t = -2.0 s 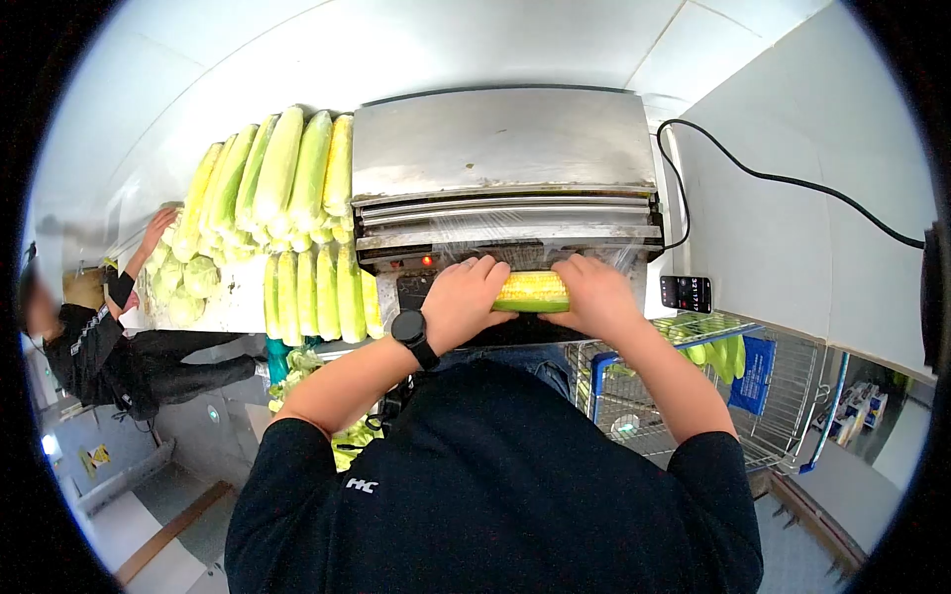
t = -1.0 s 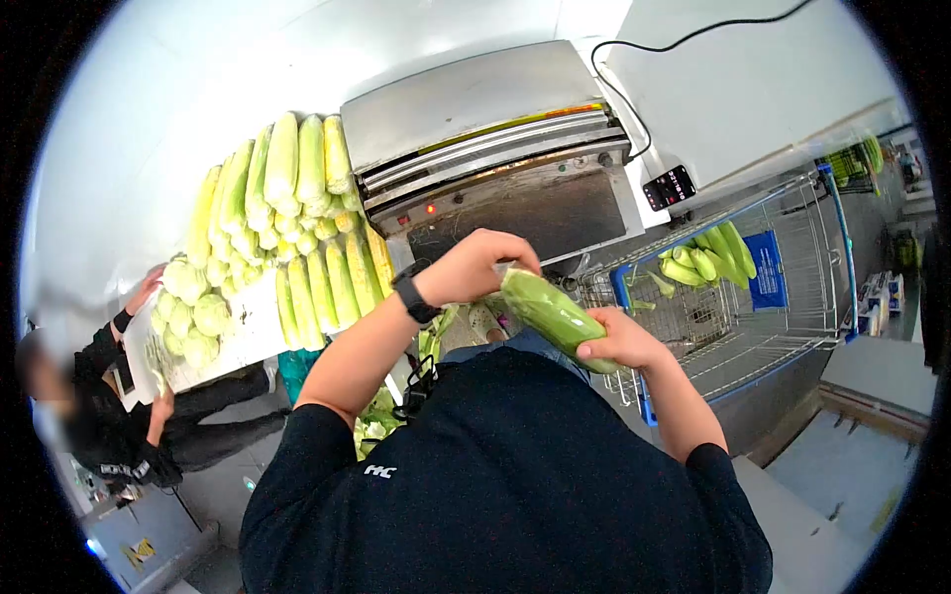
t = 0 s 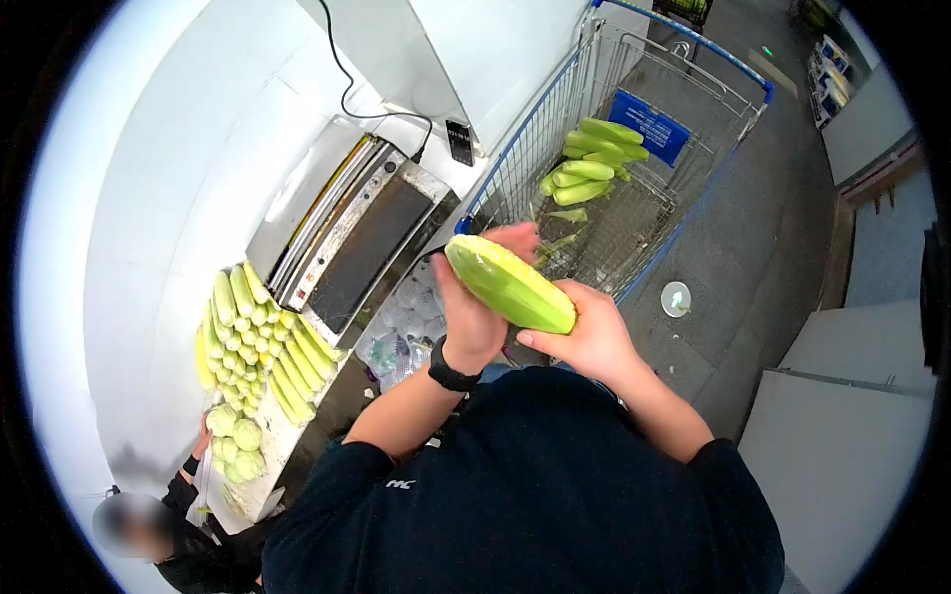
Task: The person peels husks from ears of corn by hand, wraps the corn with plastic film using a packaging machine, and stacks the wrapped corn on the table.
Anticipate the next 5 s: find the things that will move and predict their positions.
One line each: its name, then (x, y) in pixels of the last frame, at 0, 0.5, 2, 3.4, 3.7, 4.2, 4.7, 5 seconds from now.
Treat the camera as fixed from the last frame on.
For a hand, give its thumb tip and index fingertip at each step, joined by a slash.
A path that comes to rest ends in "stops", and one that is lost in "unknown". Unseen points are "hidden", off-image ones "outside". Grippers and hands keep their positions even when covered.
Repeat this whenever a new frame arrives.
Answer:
film-wrapped ear of corn: (511, 284) (473, 279) (433, 260) (338, 363) (288, 420) (272, 404) (285, 405) (282, 408)
left hand: (418, 250)/(508, 235) (514, 288)/(513, 253) (454, 261)/(452, 215) (359, 361)/(343, 350) (286, 408)/(286, 408) (280, 403)/(275, 407) (285, 399)/(280, 402) (274, 392)/(269, 395)
right hand: (521, 336)/(540, 302) (514, 332)/(530, 273) (517, 305)/(539, 212) (407, 416)/(365, 341) (443, 375)/(432, 342) (495, 364)/(499, 342) (464, 358)/(464, 338) (448, 291)/(458, 282)

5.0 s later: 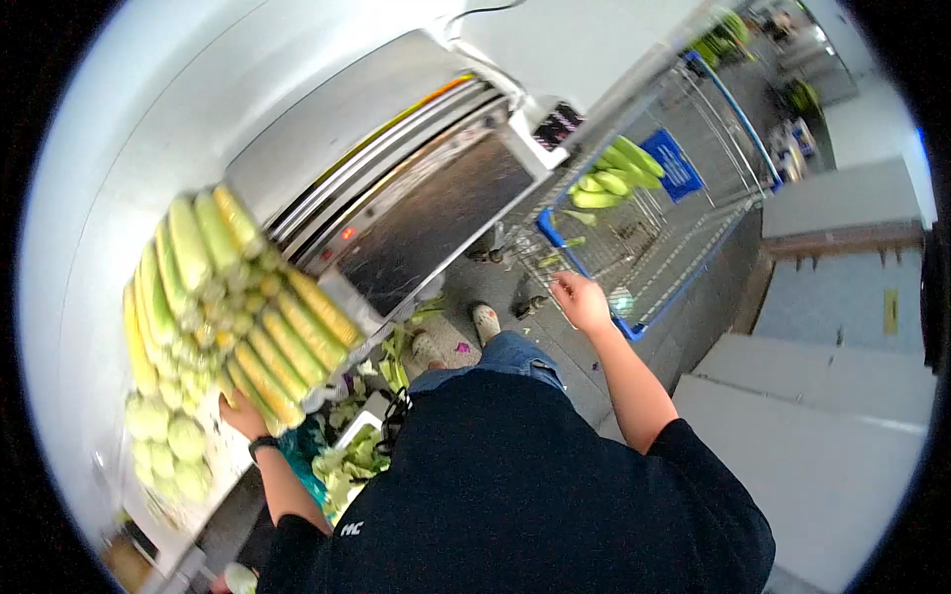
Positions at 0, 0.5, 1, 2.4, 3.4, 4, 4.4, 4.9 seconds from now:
yellow and green ear of corn: (611, 183) (611, 183) (615, 182) (438, 536) outside outside outside (372, 572)
left hand: (235, 385)/(224, 387) (440, 275)/(441, 274) (549, 238)/(548, 233) (417, 552)/(388, 567) outside outside outside outside
right hand: (552, 288)/(554, 279) (607, 199)/(600, 205) (611, 171)/(605, 177) (438, 527)/(407, 512) outside outside outside (338, 575)/(354, 574)

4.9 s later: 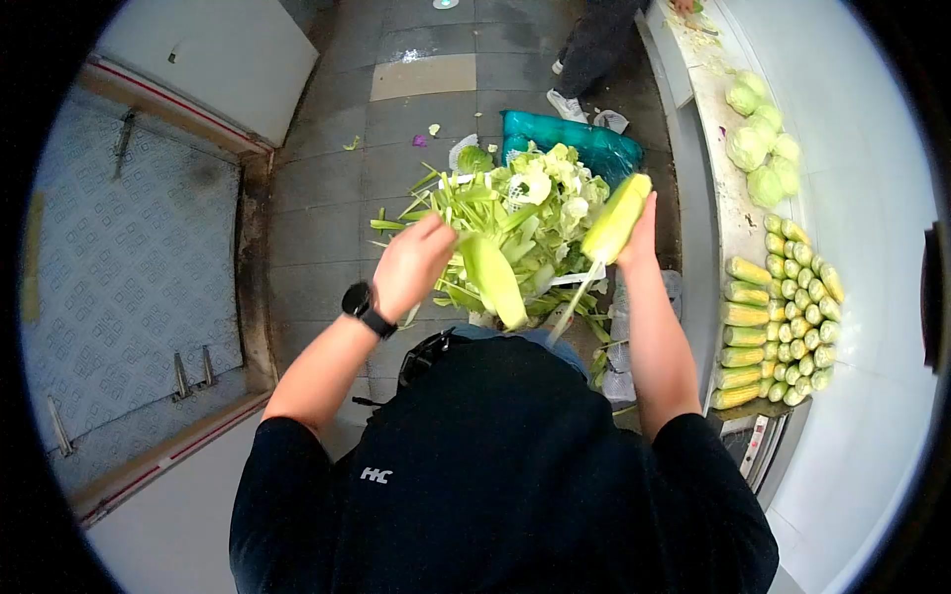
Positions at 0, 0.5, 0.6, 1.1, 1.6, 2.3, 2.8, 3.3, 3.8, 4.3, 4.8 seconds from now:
yellow and green ear of corn: (617, 218) (588, 240) (591, 242) (614, 224) (613, 225) (627, 235) (659, 251) (667, 356) (696, 409) (709, 465) (742, 488)
thin pale corn husk strip: hidden hidden hidden hidden hidden hidden hidden (664, 368) (665, 455) hidden hidden
left hand: (451, 247)/(450, 240) (568, 238)/(555, 238) (556, 224)/(550, 233) (562, 234)/(531, 208) (565, 244)/(561, 225) (540, 244)/(533, 229) (470, 234)/(472, 225) (687, 356)/(694, 348) (638, 438)/(647, 444) (615, 335)/(639, 317) (756, 466)/(769, 473)
right hand: (655, 192)/(617, 184) (618, 207)/(584, 202) (624, 210)/(591, 203) (614, 205)/(629, 200) (606, 203)/(636, 199) (647, 215)/(646, 208) (706, 247)/(663, 218) (699, 342)/(678, 320) (724, 420)/(716, 399) (732, 464)/(728, 451) (744, 507)/(749, 487)

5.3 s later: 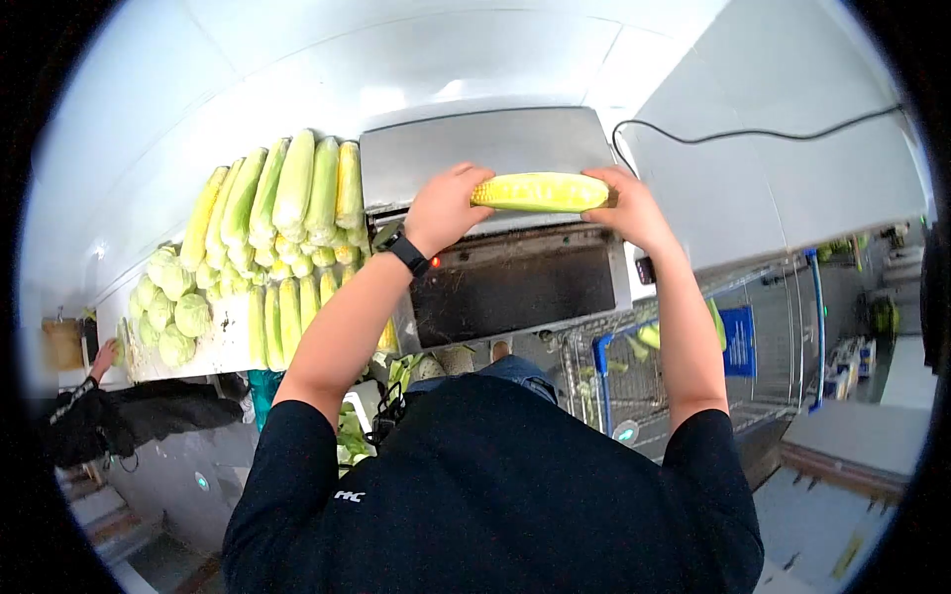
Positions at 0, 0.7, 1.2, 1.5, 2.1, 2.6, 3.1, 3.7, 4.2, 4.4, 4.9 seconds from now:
yellow and green ear of corn: (541, 192) (531, 168) stops
sheet of clear plastic film: hidden (534, 211) (534, 211) (532, 212) (541, 213) (533, 212) (533, 209) (535, 211) (547, 171) (531, 142) (516, 155)
left hand: (486, 206)/(488, 173) (492, 178)/(490, 155) (470, 168)/(473, 158) (446, 230)/(447, 224) (453, 229)/(450, 225) (452, 216)/(449, 213) (448, 211)/(445, 208) (454, 211)/(453, 204) (432, 165)/(433, 163) (433, 113)/(430, 115) (432, 129)/(429, 133)
right hand: (586, 212)/(585, 173) (577, 174)/(567, 143) (599, 161)/(594, 137) (625, 204)/(622, 190) (627, 211)/(624, 201) (616, 211)/(614, 206) (617, 198)/(618, 195) (611, 196)/(611, 190) (647, 151)/(648, 149) (620, 110)/(622, 109) (582, 120)/(586, 120)

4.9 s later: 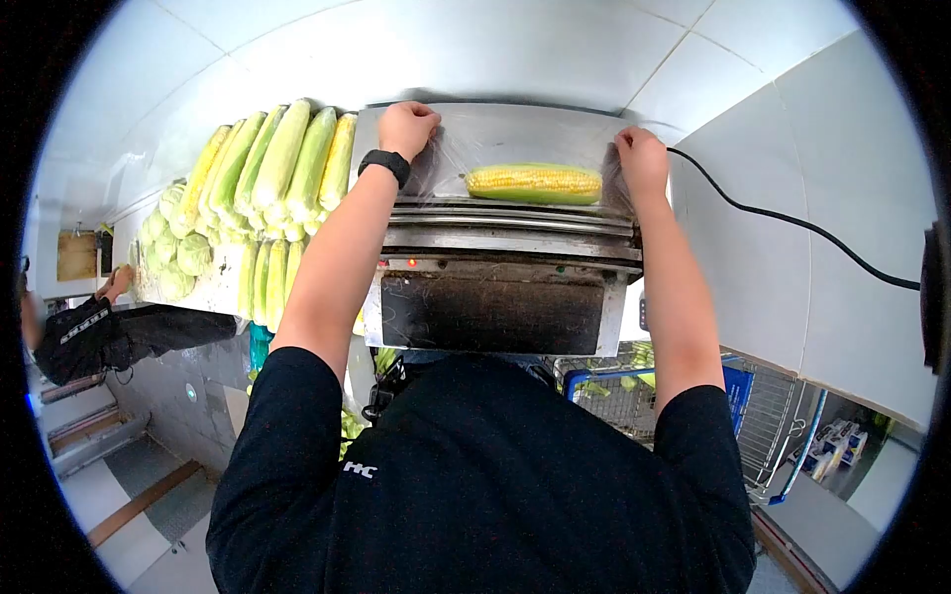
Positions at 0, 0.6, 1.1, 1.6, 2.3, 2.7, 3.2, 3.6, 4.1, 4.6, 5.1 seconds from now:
yellow and green ear of corn: (533, 184) (533, 184) (543, 189) (539, 275) (519, 303) (502, 342) (466, 387) (420, 395) (356, 419) (394, 365) (375, 400)
sheet of clear plastic film: (528, 160) (537, 161) (543, 193) (540, 260) (520, 287) (502, 336) (457, 382) (414, 391) (355, 421) (394, 365) (384, 393)
left hand: (437, 114)/(434, 117) (497, 149)/(496, 131) (523, 207)/(511, 171) (518, 302)/(501, 264) (490, 317)/(492, 285) (476, 354)/(476, 324) (426, 331)/(433, 322) (327, 388)/(320, 361) (282, 374)/(380, 393) (356, 379)/(406, 332) (374, 429)/(413, 367)
right hand: (617, 133)/(623, 134) (608, 149)/(616, 129) (560, 213)/(562, 168) (558, 304)/(568, 256) (536, 324)/(551, 288) (517, 363)/(532, 335) (488, 426)/(497, 400) (419, 447)/(441, 420) (367, 457)/(396, 422) (400, 423)/(443, 393) (496, 434)/(504, 374)

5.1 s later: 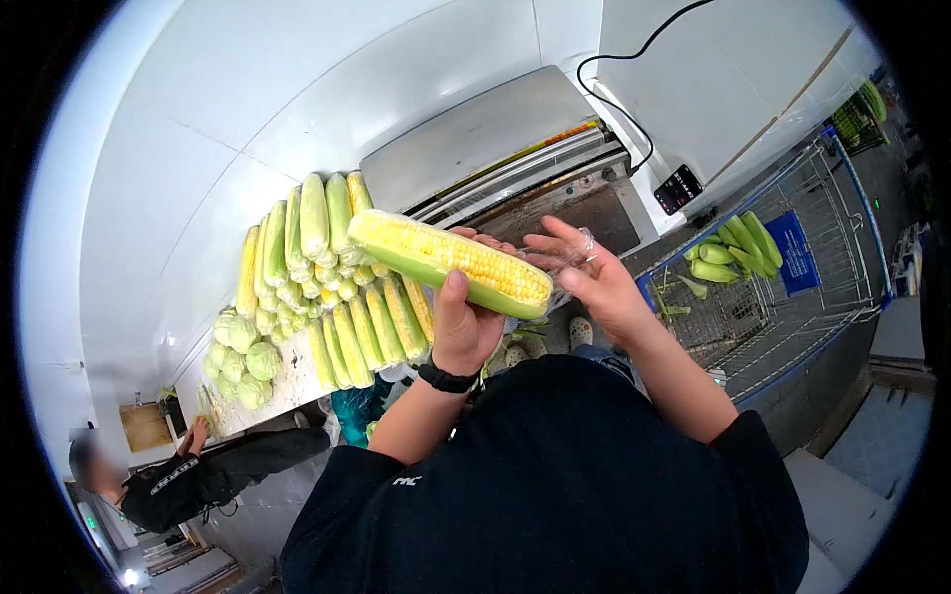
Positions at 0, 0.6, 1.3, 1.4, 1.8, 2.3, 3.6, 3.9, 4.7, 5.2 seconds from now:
yellow and green ear of corn: (450, 263) (417, 247) (417, 266) (411, 283) (383, 291) (392, 318) (401, 310) hidden hidden (421, 346)
ear of corn in green husk: (715, 272) (715, 272) (715, 272) (715, 272) (715, 272) (715, 272) (715, 272) (715, 272) (713, 291) (651, 341)
sheet of clear plastic film: (458, 264) (417, 247) (417, 266) (411, 283) (383, 291) (392, 318) (401, 310) hidden hidden (421, 346)
left hand: (455, 272)/(471, 231) (453, 241)/(435, 206) (463, 248)/(430, 227) (459, 267)/(428, 248) (406, 297)/(369, 283) (383, 308)/(383, 305) (409, 288)/(383, 285) (560, 285)/(558, 269) (640, 333)/(641, 320) (521, 415)/(521, 397)
right hand: (565, 257)/(547, 222) (534, 298)/(533, 255) (576, 252)/(514, 241) (554, 235)/(506, 238) (486, 293)/(448, 308) (530, 312)/(520, 316) (692, 302)/(683, 304) (707, 291)/(703, 295) (722, 284)/(711, 282) (660, 346)/(640, 334)

